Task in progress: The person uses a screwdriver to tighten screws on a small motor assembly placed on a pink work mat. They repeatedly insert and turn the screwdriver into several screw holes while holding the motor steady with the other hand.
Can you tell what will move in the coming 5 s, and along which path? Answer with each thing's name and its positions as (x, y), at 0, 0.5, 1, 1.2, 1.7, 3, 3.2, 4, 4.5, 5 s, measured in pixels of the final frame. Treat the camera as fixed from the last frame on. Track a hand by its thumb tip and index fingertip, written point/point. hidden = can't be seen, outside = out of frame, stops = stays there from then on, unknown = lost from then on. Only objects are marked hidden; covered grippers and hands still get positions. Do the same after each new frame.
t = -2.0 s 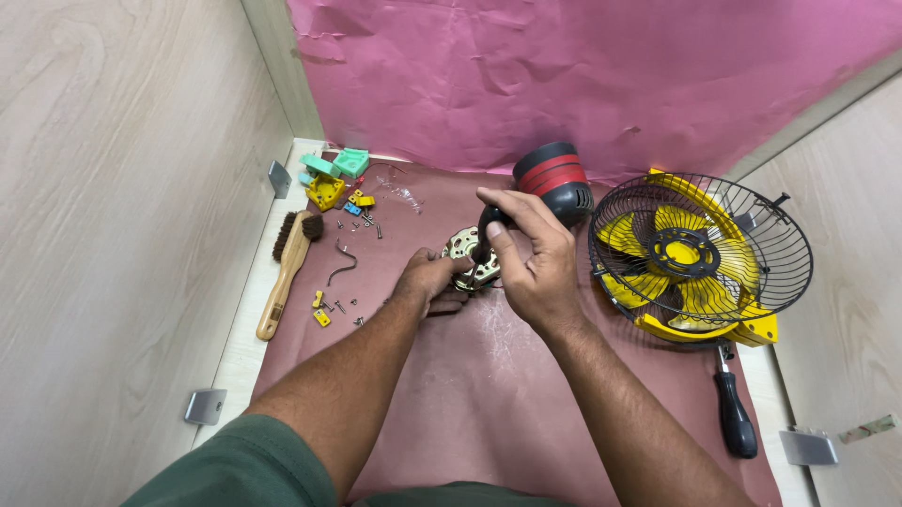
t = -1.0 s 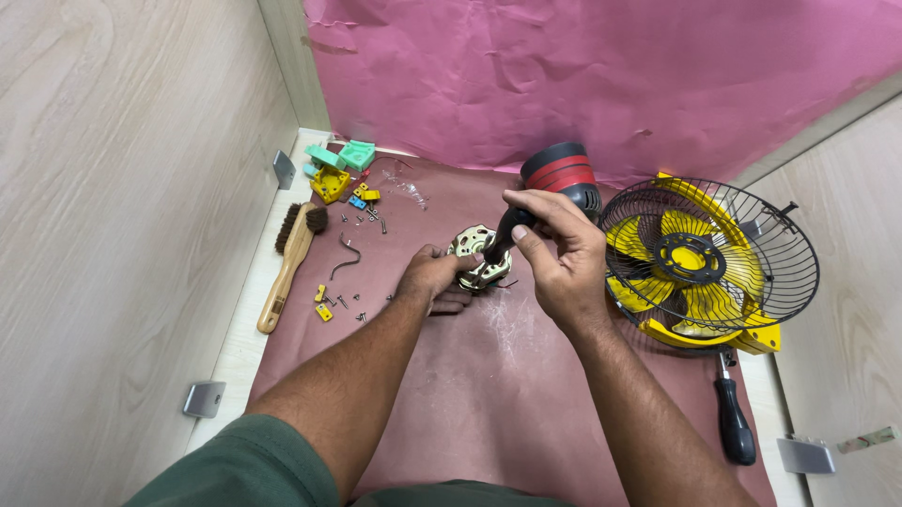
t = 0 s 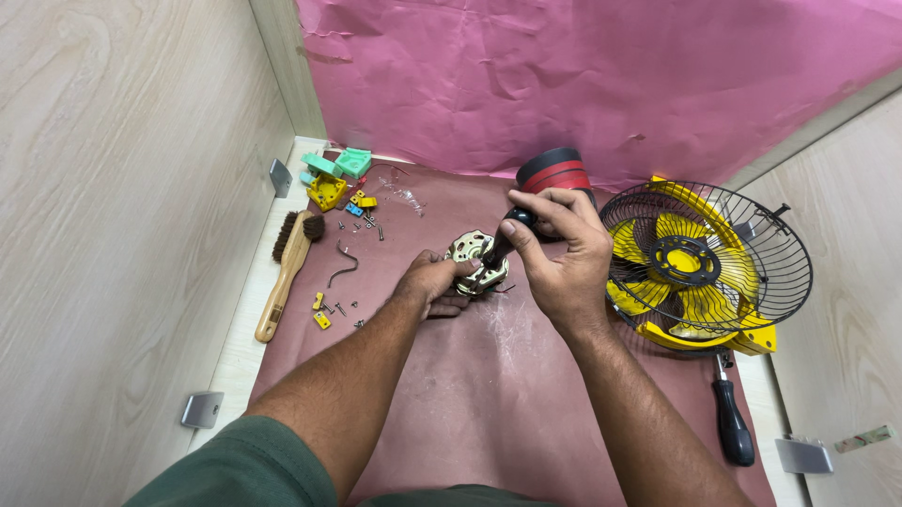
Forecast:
right hand: (504, 226)/(513, 193) (500, 228)/(511, 196) (494, 231)/(498, 202) (497, 231)/(491, 204) (499, 219)/(501, 200) (503, 226)/(494, 193) (501, 229)/(496, 195) (498, 222)/(502, 200) (504, 220)/(508, 201) (505, 225)/(510, 195)

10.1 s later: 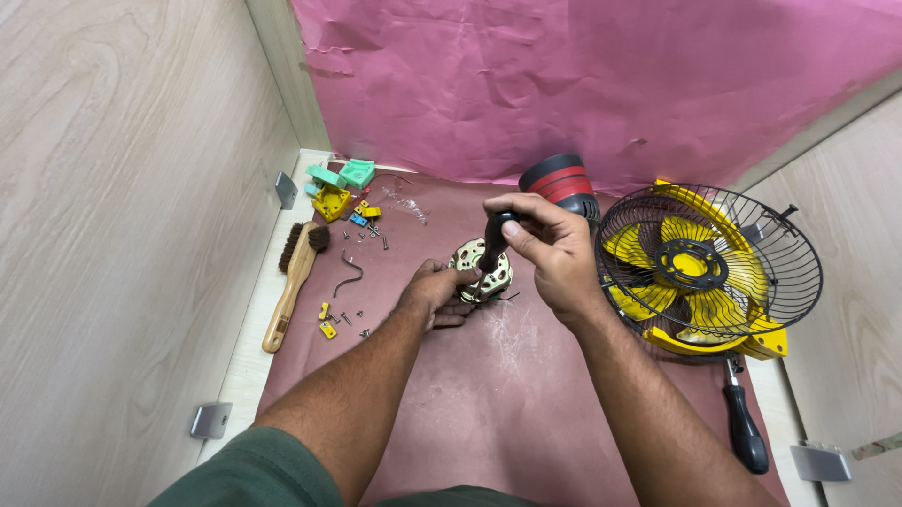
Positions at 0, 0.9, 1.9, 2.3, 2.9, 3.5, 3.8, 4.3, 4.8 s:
black-handled screwdriver: (493, 246) (504, 254) (534, 241) (548, 263) (538, 264) (539, 266) (539, 269) (539, 300) (496, 301)
long metal screw: hidden hidden hidden hidden hidden (439, 274) (451, 302) hidden hidden
left hand: (480, 273)/(457, 275) (480, 270)/(453, 273) (483, 272)/(480, 279) (481, 287)/(460, 272) (470, 285)/(468, 277) (452, 269)/(444, 267) (460, 307)/(454, 301) (465, 303)/(458, 300) (455, 312)/(448, 309)
right hand: (503, 230)/(491, 204) (505, 236)/(507, 214) (563, 208)/(569, 179) (582, 214)/(587, 193) (567, 220)/(571, 202) (566, 223)/(570, 204) (566, 227)/(570, 208) (542, 248)/(561, 229) (522, 286)/(522, 273)

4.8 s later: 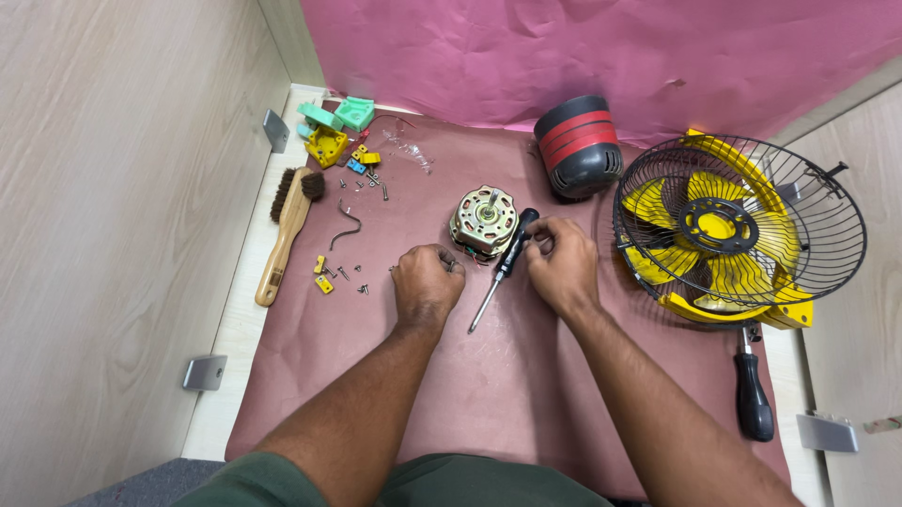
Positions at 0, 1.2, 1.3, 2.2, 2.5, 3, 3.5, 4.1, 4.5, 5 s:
left hand: (457, 270)/(450, 267) (342, 249)/(339, 243) (339, 252)/(337, 243) (331, 292)/(307, 266) (319, 289)/(310, 275) (343, 283)/(323, 279) (341, 279)/(322, 275) (339, 279)/(330, 270) (413, 255)/(381, 246) (478, 240)/(446, 234)
right hand: (532, 245)/(533, 231) (358, 291)/(352, 265) (353, 285)/(345, 260) (358, 279)/(344, 255) (351, 287)/(345, 257) (351, 266)/(334, 260) (351, 267)/(344, 257) (353, 265)/(348, 256) (462, 255)/(455, 265) (524, 229)/(538, 211)

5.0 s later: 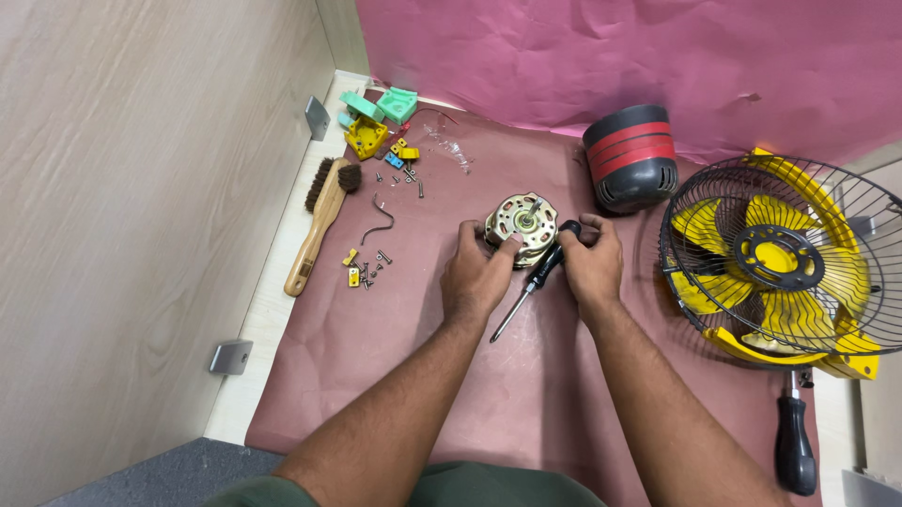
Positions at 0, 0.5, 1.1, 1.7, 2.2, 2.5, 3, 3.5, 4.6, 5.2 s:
black-handled screwdriver: (541, 272) (540, 269) (560, 255) (560, 196) (556, 200) (560, 208) (548, 208) (540, 209) (539, 220) (537, 222)
left hand: (519, 241)/(485, 232) (507, 227)/(488, 248) (505, 221)/(485, 237) (509, 227)/(494, 239) (508, 218)/(490, 236) (509, 220)/(486, 235) stops
right hand: (565, 232)/(580, 215) (557, 237)/(573, 216) (578, 216)/(602, 196) (566, 178)/(605, 122) (552, 184)/(598, 128) (565, 181)/(621, 131) (541, 189)/(590, 135) (522, 199)/(567, 139) (543, 203)/(551, 145) (541, 199)/(548, 150)

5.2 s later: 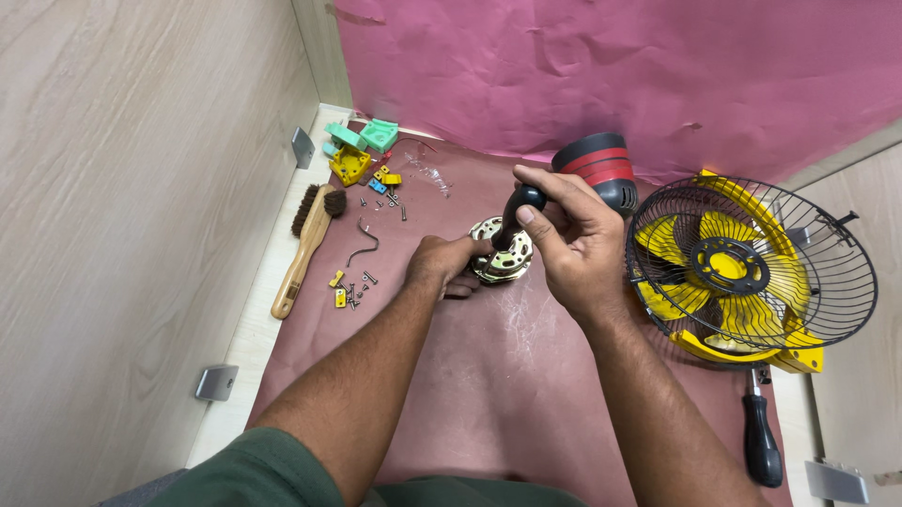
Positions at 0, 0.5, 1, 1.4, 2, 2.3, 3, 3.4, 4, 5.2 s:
right hand: (516, 213)/(520, 171) (514, 208)/(515, 171) (504, 208)/(508, 175) (515, 204)/(518, 178) (509, 208)/(516, 176) (513, 211)/(518, 174) (509, 205)/(518, 186) (522, 205)/(519, 180) (529, 197)/(524, 174) (516, 205)/(512, 186)

